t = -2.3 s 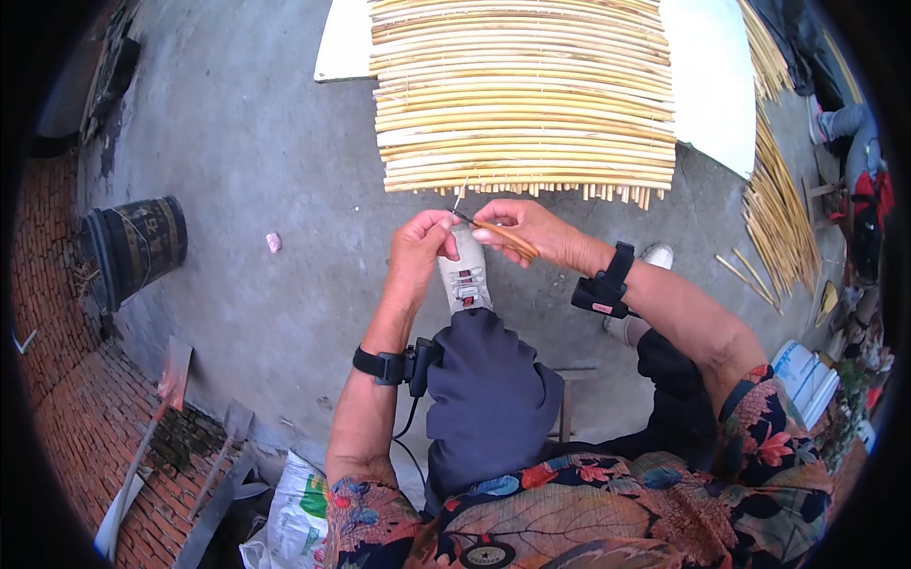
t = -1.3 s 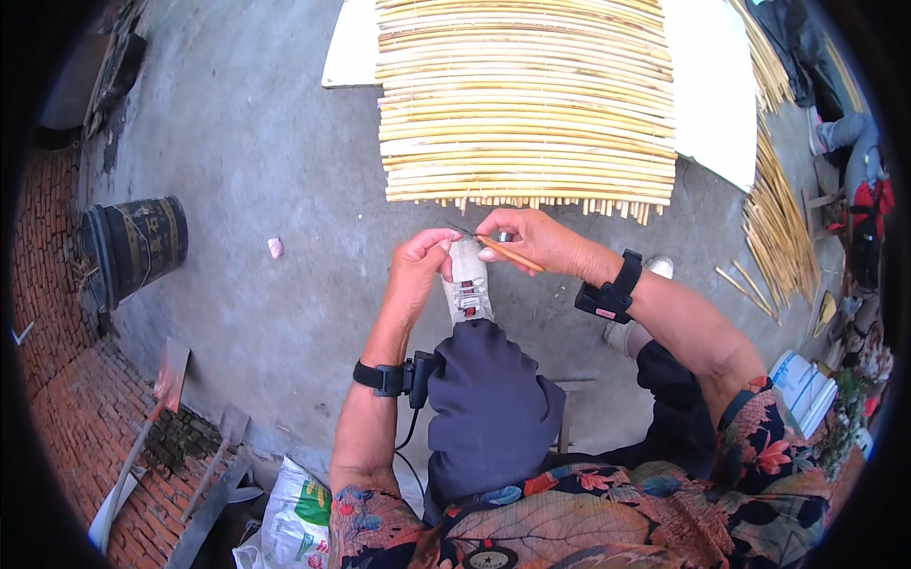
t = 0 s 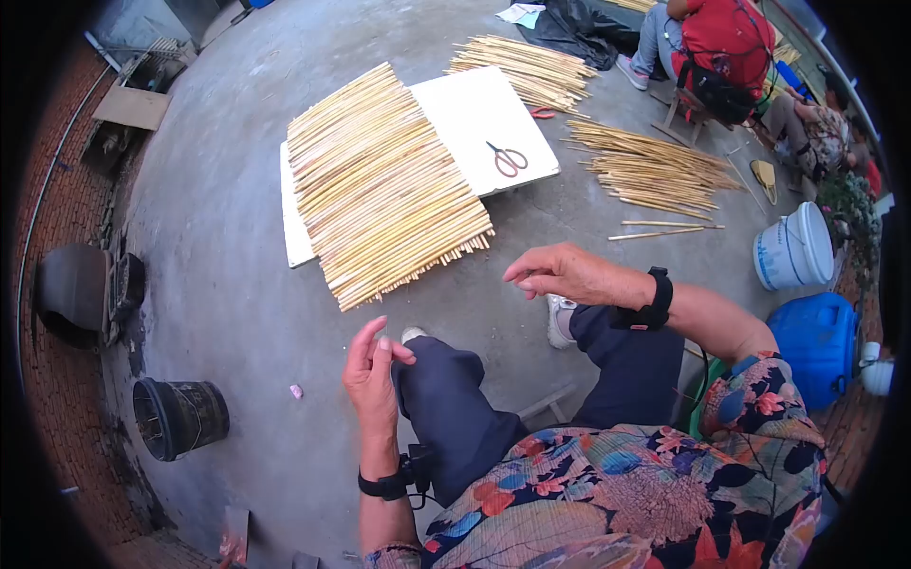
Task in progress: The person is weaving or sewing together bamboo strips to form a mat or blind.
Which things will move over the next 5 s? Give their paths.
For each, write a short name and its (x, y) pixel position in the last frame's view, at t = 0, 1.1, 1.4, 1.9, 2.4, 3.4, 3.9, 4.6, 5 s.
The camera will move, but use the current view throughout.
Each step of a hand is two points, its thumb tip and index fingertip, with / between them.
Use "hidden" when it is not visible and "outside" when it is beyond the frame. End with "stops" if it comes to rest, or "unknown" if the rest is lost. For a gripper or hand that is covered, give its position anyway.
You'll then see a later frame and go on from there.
small ball of pink-white string: (296, 391) (296, 391) (296, 391) (296, 391) (296, 391) (296, 391) (310, 387) (340, 385) (365, 395)
left hand: (393, 328)/(391, 307) (606, 425)/(611, 382) (576, 430)/(580, 393) (322, 409)/(320, 403) (314, 400)/(305, 392) (321, 402)/(315, 396) (314, 388)/(307, 382) (334, 385)/(331, 378) (352, 385)/(344, 365)
right hand: (522, 284)/(508, 274) (621, 427)/(605, 424) (600, 408)/(591, 408) (655, 265)/(650, 266) (653, 253)/(655, 259) (657, 266)/(659, 273) (631, 261)/(638, 268) (618, 264)/(615, 266) (594, 269)/(587, 272)

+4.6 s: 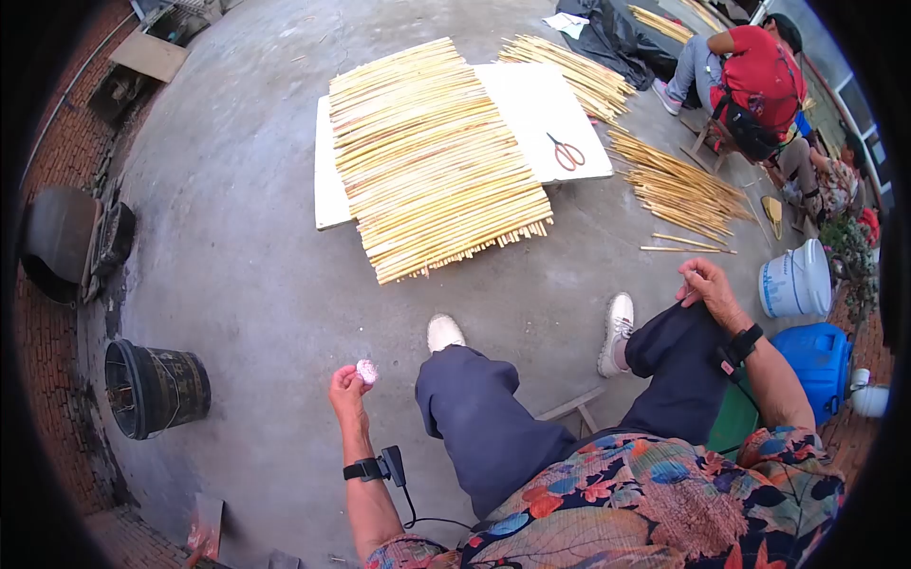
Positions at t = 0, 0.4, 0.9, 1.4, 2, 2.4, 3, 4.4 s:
small ball of pink-white string: (366, 371) (479, 389) (622, 275) (604, 254) (601, 257) (604, 261) (600, 251) (617, 235)
left hand: (357, 371)/(352, 363) (448, 371)/(441, 344) (599, 266)/(601, 254) (589, 251)/(591, 240) (583, 257)/(582, 243) (588, 266)/(587, 255) (584, 257)/(583, 242) (597, 242)/(592, 224)
right hand: (685, 268)/(680, 271) (680, 268)/(671, 271) (635, 227)/(622, 225) (609, 232)/(604, 238) (595, 251)/(592, 254) (597, 253)/(594, 256) (598, 235)/(596, 237) (622, 229)/(616, 230)

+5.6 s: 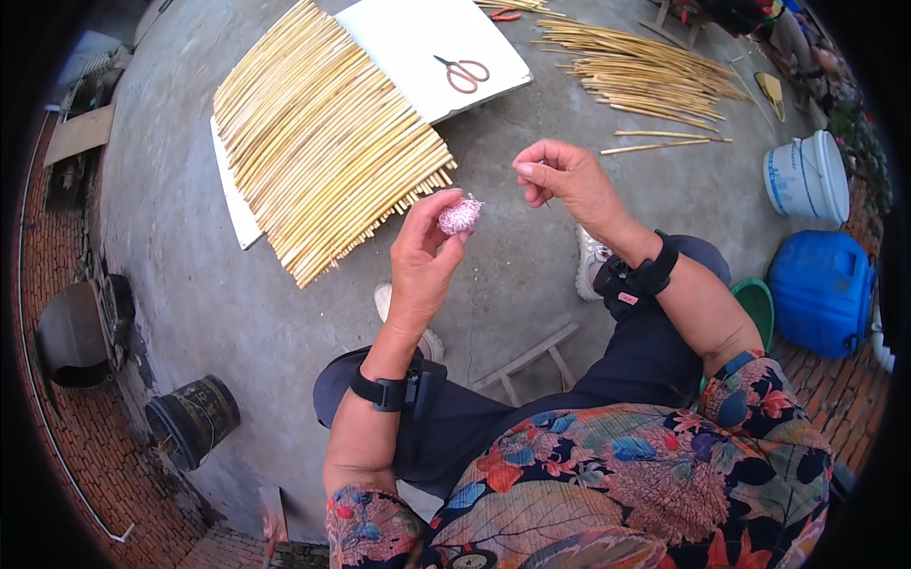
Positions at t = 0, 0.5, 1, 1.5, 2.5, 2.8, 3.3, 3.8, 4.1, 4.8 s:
small ball of pink-white string: (458, 216) (466, 221) (468, 223) (461, 213) (483, 235) (499, 246) (489, 253) (474, 250) (478, 253) (465, 227)
left hand: (467, 233)/(458, 189) (459, 236)/(462, 194) (462, 237)/(465, 203) (465, 229)/(445, 183) (481, 251)/(474, 201) (495, 264)/(495, 208) (479, 236)/(493, 215) (465, 233)/(480, 211) (467, 231)/(478, 208) (445, 215)/(457, 204)
right hand: (520, 164)/(515, 167) (497, 221)/(487, 209) (499, 219)/(494, 218) (503, 219)/(497, 215) (508, 185)/(503, 191) (513, 176)/(501, 182) (526, 156)/(511, 160) (517, 179)/(510, 178) (500, 244)/(494, 237) (505, 230)/(507, 225)

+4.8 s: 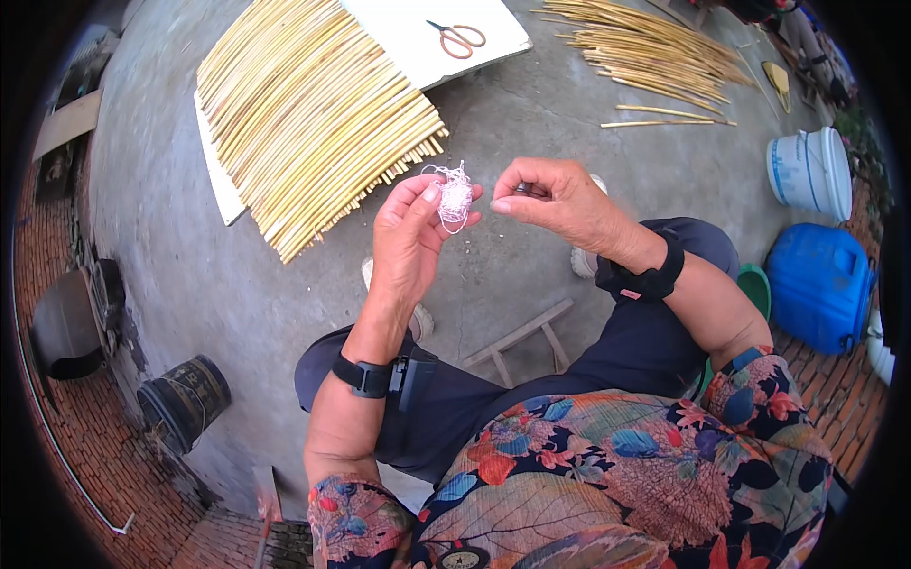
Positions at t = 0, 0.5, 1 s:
left hand: (432, 184)/(446, 172) (437, 190)/(443, 174) (462, 205)/(449, 165)
right hand: (498, 202)/(501, 196) (484, 199)/(486, 201) (497, 176)/(496, 167)

